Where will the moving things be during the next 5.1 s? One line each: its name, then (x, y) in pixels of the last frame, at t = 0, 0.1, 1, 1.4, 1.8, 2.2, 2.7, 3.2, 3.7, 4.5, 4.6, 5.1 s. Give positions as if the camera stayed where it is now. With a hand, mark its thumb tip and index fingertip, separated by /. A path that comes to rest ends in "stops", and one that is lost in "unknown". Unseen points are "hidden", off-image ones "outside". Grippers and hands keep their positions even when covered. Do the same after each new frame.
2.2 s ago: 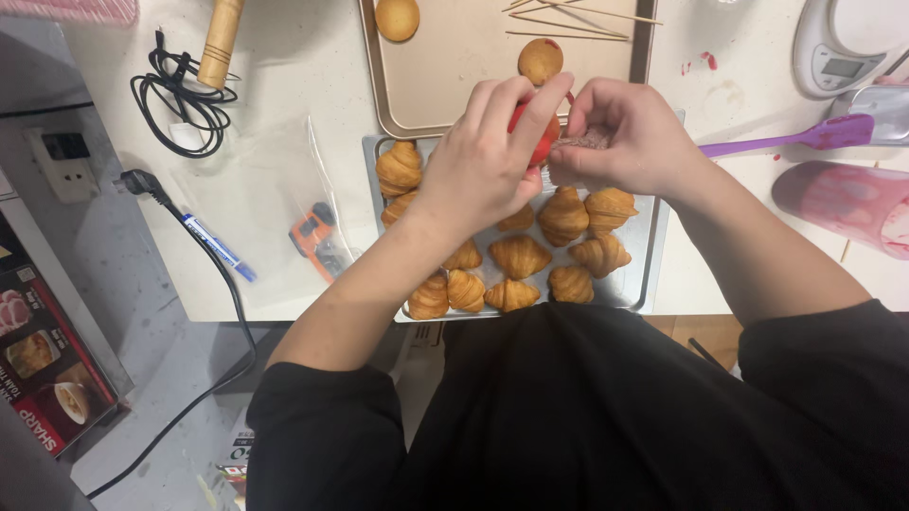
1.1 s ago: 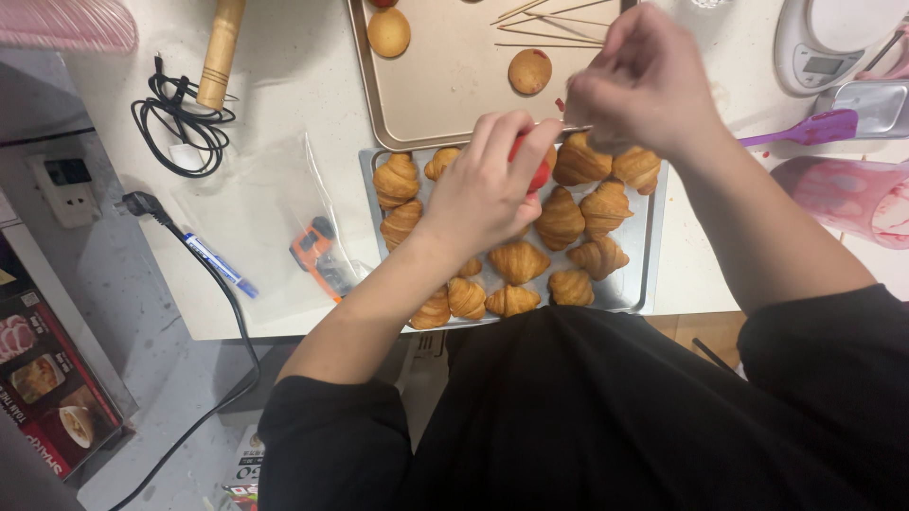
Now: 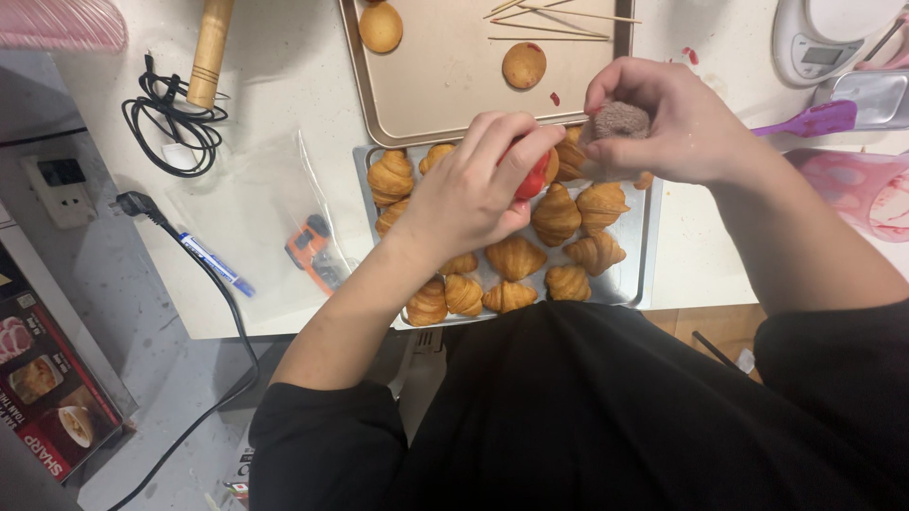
red glazed heart cake on a biscuit base: (535, 172) (532, 172) (536, 176) (539, 173) (539, 174) (503, 156) (476, 122) (484, 131) (472, 112) (438, 52) (441, 49) (426, 23)
crumpled gray cloth: (618, 125) (620, 127) (595, 123) (591, 148) (592, 170) (653, 158) (645, 149) (568, 169) (600, 175) (715, 222) (738, 230) (739, 296)
left hand: (522, 197)/(559, 129) (523, 191)/(554, 125) (523, 194)/(563, 129) (525, 193)/(557, 126) (526, 196)/(558, 127) (511, 182)/(509, 111) (493, 151)/(453, 76) (504, 156)/(474, 78) (487, 133)/(463, 63) (462, 80)/(396, 21) (453, 87)/(397, 27) (454, 48)/(386, 1)
right hand: (596, 151)/(595, 116) (594, 119)/(597, 103) (572, 148)/(572, 142) (567, 166)/(570, 146) (573, 185)/(564, 171) (633, 157)/(628, 149) (618, 144)/(634, 143) (554, 170)/(526, 131) (586, 186)/(579, 168) (689, 220)/(704, 214) (718, 218)/(736, 216) (731, 269)/(744, 271)

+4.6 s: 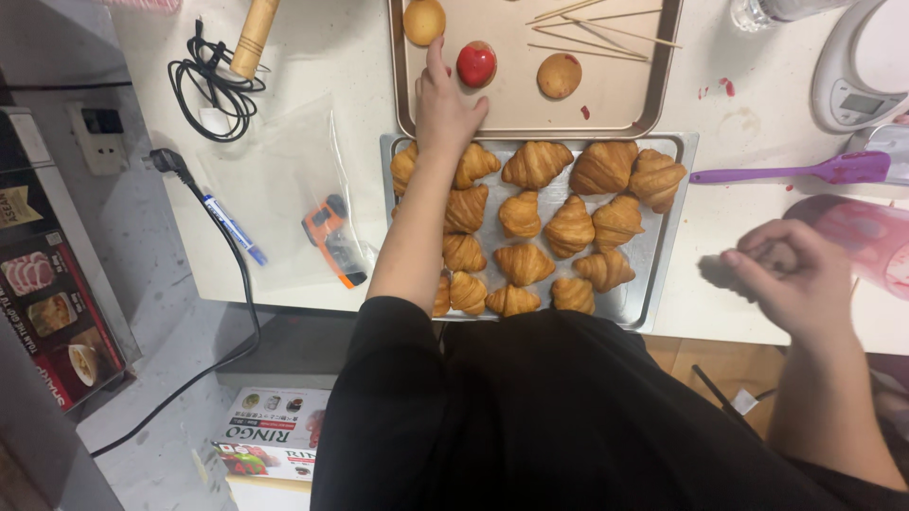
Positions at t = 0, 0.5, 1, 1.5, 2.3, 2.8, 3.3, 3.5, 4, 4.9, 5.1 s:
red glazed heart cake on a biscuit base: (477, 64) (466, 38) (456, 49) (456, 49) (456, 49) (456, 49) (456, 49) (456, 49) (475, 30) outside outside
crumpled gray cloth: (746, 268) (742, 330) (669, 326) (671, 351) (496, 291) (316, 86) (316, 105) stops
left hand: (484, 101)/(438, 39) (490, 65)/(431, 14) (640, 358)/(654, 327) (686, 386)/(689, 345) (516, 291)/(505, 266) (336, 84)/(305, 74) (385, 99)/(368, 61) (386, 99)/(372, 62) (379, 116)/(365, 85) (391, 28)/outside (387, 41)/(370, 2)
right hand: (727, 255)/(745, 255) (736, 306)/(748, 310) (773, 322)/(714, 334) (694, 358)/(668, 368) (728, 365)/(725, 324) (666, 327)/(681, 284) (536, 210)/(576, 140) (492, 106)/(511, 10) (490, 62)/outside (476, 18)/outside outside

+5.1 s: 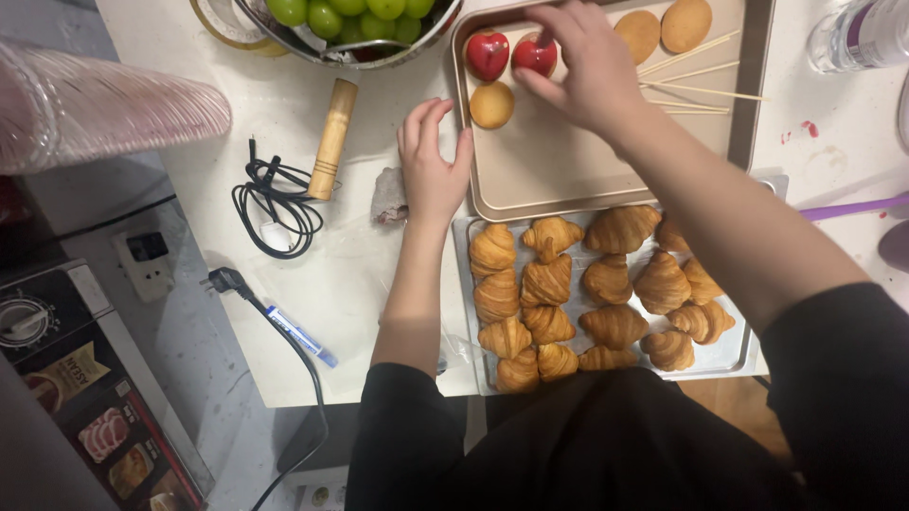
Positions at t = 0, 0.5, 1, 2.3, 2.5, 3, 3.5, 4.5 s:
red glazed heart cake on a skewer: (487, 54) (483, 50) (513, 117) (858, 437) (855, 422) (856, 384) (852, 331) (818, 330)
round golden-brown biscuit: hidden hidden hidden outside outside (867, 479) (566, 201) (572, 188)
round pale yellow biscuit: (491, 105) (498, 121) stops
left hand: (466, 133)/(448, 102) (500, 136)/(482, 105) (479, 137)/(503, 109) outside outside (824, 465)/(835, 399) (562, 184)/(558, 159) (576, 119)/(568, 76)
right hand: (529, 73)/(537, 19) (503, 31)/(505, 31) (582, 89)/(580, 90) outside outside outside outside outside/(892, 369)

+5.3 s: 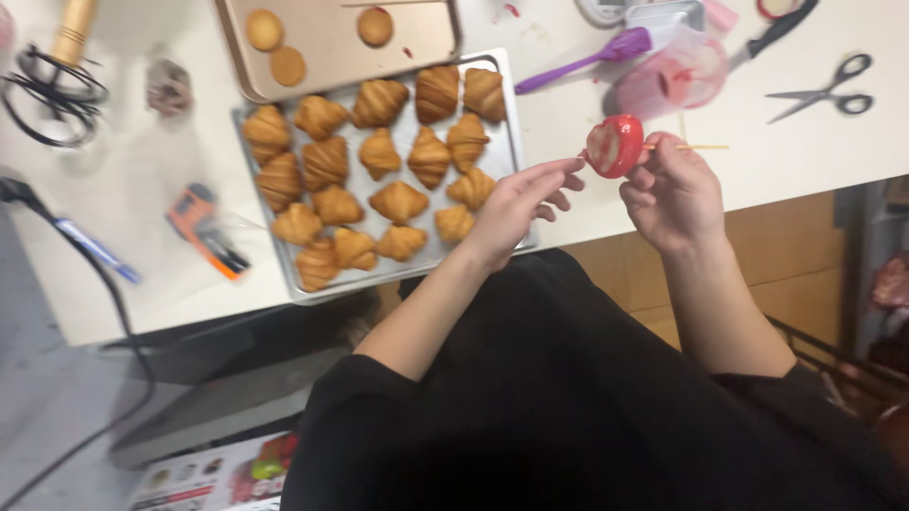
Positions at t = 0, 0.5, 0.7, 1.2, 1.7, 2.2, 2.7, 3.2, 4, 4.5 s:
red glazed heart cake on a skewer: (615, 146) (730, 167) (719, 174) (642, 184) (615, 191) (653, 209) (687, 209) (776, 202) (682, 165) (602, 182)
left hand: (558, 178)/(582, 168) (677, 177)/(715, 175) (677, 181)/(704, 169) (628, 209)/(622, 170) (613, 238)/(621, 186) (668, 226)/(704, 188) (728, 148)/(745, 127) (673, 90)/(675, 85) (346, 65)/(309, 23) (316, 18)/outside
right hand: (672, 141)/(656, 143) (809, 151)/(788, 164) (798, 159)/(779, 168) (707, 164)/(691, 171) (670, 169)/(653, 175) (687, 176)/(653, 183) (737, 176)/(715, 200) (822, 193)/(790, 194) (701, 154)/(680, 159) (618, 172)/(604, 177)

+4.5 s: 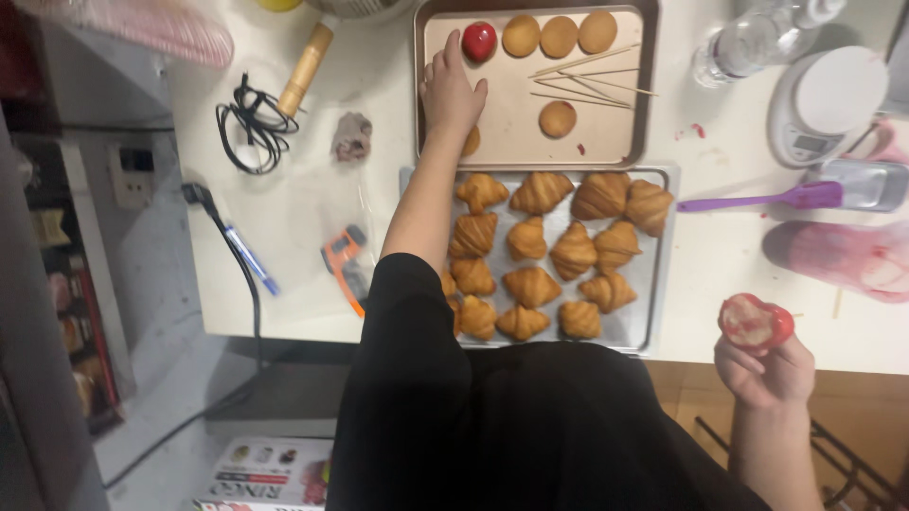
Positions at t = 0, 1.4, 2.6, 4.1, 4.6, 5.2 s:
red glazed heart cake on a biscuit base: (480, 41) (501, 86) (477, 72) stops
red glazed heart cake on a skewer: (754, 322) (734, 327) (774, 297) (843, 305) (861, 237) outside
left hand: (484, 84)/(455, 30) (490, 112)/(476, 61) (685, 352)/(692, 325) (884, 332)/(877, 316) (591, 161)/(532, 125) (744, 288)/(739, 228)
right hand: (774, 317)/(759, 320) (760, 323)/(747, 331) (828, 317)/(814, 313) outside outside outside

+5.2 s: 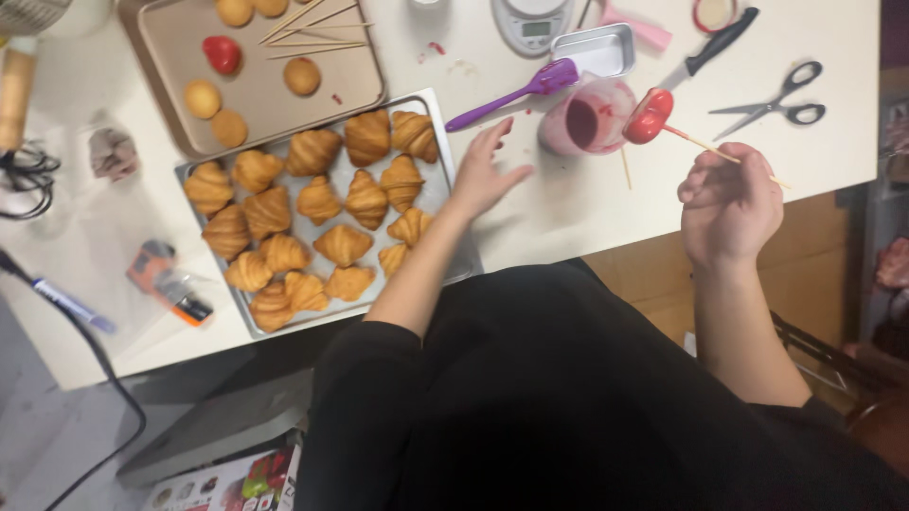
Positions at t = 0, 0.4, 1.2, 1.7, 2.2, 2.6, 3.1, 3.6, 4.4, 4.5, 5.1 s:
red glazed heart cake on a skewer: (649, 116) (657, 131) (703, 144) (736, 153) (718, 135) (709, 136) (713, 121) (696, 111) (710, 111) (707, 115) (714, 116)
plastic jug of red glaze: (589, 119) (622, 123) (715, 151) (727, 156) (684, 145) (684, 138) (693, 134) (695, 134) (716, 126) (713, 124) (709, 119)
left hand: (531, 170)/(508, 115) (625, 162)/(592, 88) (679, 174)/(697, 102) (679, 182)/(710, 110) (669, 180)/(647, 110) (679, 178)/(644, 105) (684, 173)/(655, 99) (674, 174)/(660, 101) (687, 172)/(672, 96) (684, 170)/(668, 95) (680, 167)/(661, 92)
right hand: (756, 156)/(729, 155) (770, 148)/(748, 146) (757, 152)/(737, 149) (764, 160)/(742, 158) (843, 142)/(813, 143) (856, 124)/(814, 132) (860, 122)/(814, 129) (861, 92)/(822, 107) (869, 92)/(835, 107) (862, 99)/(829, 111) (881, 93)/(842, 110)

